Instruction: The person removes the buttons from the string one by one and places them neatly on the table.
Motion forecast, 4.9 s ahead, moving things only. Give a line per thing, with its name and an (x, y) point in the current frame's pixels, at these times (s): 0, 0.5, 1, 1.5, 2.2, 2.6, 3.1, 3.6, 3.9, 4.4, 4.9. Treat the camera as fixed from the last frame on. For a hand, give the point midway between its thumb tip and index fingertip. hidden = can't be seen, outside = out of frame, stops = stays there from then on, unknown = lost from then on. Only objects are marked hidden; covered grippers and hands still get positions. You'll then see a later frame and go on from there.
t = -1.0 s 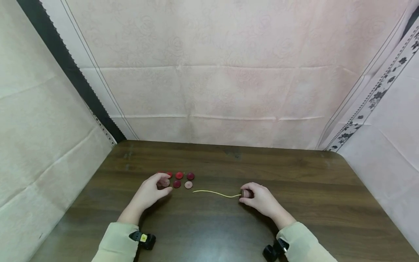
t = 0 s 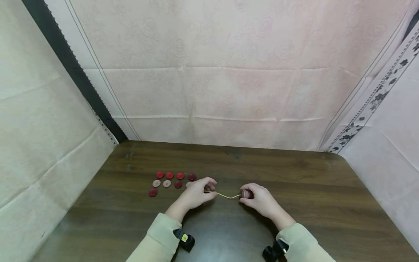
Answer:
yellow string with threaded buttons: (227, 197) (234, 197) (237, 196) (205, 191) (206, 190) (235, 194) (234, 193) (233, 192) (232, 192) (230, 190) (228, 190)
brown button: (242, 194) (241, 194) (240, 193) (240, 193) (238, 192) (233, 190) (229, 189) (225, 187) (223, 186) (218, 183) (212, 181)
left hand: (215, 189) (230, 194) (235, 195) (239, 195) (237, 193) (233, 190) (229, 189) (225, 187) (223, 186) (218, 183) (212, 182)

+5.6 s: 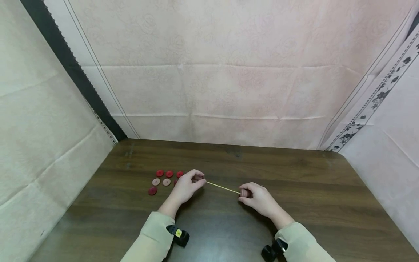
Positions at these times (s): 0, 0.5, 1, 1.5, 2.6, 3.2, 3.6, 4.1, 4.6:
brown button: (204, 178) (198, 179) (193, 179) (186, 179) (170, 184) (164, 187) (162, 189) stops
left hand: (203, 178) (198, 179) (193, 179) (187, 180) (168, 185) (163, 188) (162, 190) stops

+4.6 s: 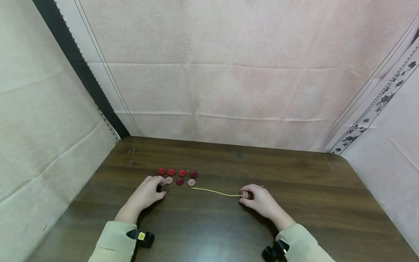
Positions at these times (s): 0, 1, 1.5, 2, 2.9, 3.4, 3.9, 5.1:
yellow string with threaded buttons: (223, 194) (224, 194) (224, 194) (227, 194) (237, 195) (202, 189) (204, 190) (240, 192)
left hand: (164, 190) (168, 188) (186, 185) (210, 186) (231, 189) (237, 192) (242, 193) (237, 190)

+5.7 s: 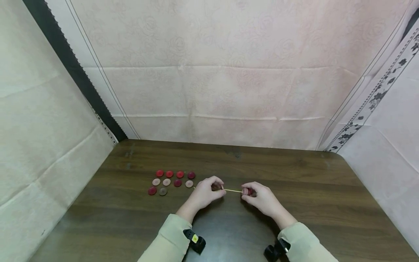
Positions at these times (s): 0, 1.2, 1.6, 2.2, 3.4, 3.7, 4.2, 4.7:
yellow string with threaded buttons: (234, 191) (229, 190) (228, 190) (227, 190) (224, 190) (225, 190) (226, 195) (226, 196)
pale pink button: (223, 188) (210, 186) (207, 186) (202, 187) (191, 186) (189, 185) (181, 187) (176, 189)
left hand: (223, 188) (209, 187) (207, 187) (202, 188) (190, 187) (188, 187) (180, 188) (176, 191)

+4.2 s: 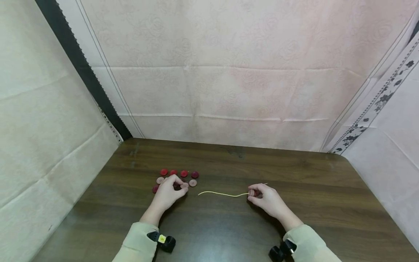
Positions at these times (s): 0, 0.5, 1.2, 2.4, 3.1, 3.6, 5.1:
yellow string with threaded buttons: (228, 195) (229, 195) (228, 196) (228, 195) (239, 195) (243, 194) (207, 191)
left hand: (183, 187) (180, 190) (178, 193) (195, 185) (230, 189) (239, 191) (242, 191)

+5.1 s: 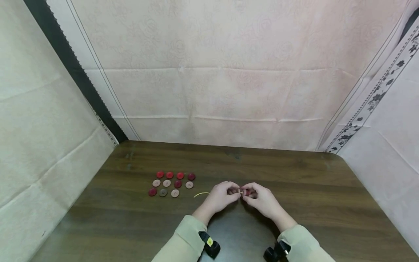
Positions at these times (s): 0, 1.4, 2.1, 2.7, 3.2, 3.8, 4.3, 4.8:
yellow string with threaded buttons: (204, 193) (233, 189) (228, 189) (226, 190) (224, 191) stops
pale pink button: (240, 191) (215, 186) (204, 185) (198, 187) (193, 188) (190, 192) (187, 193) (187, 195)
left hand: (239, 192) (214, 185) (204, 186) (198, 188) (192, 189) (189, 194) (185, 195) (184, 196)

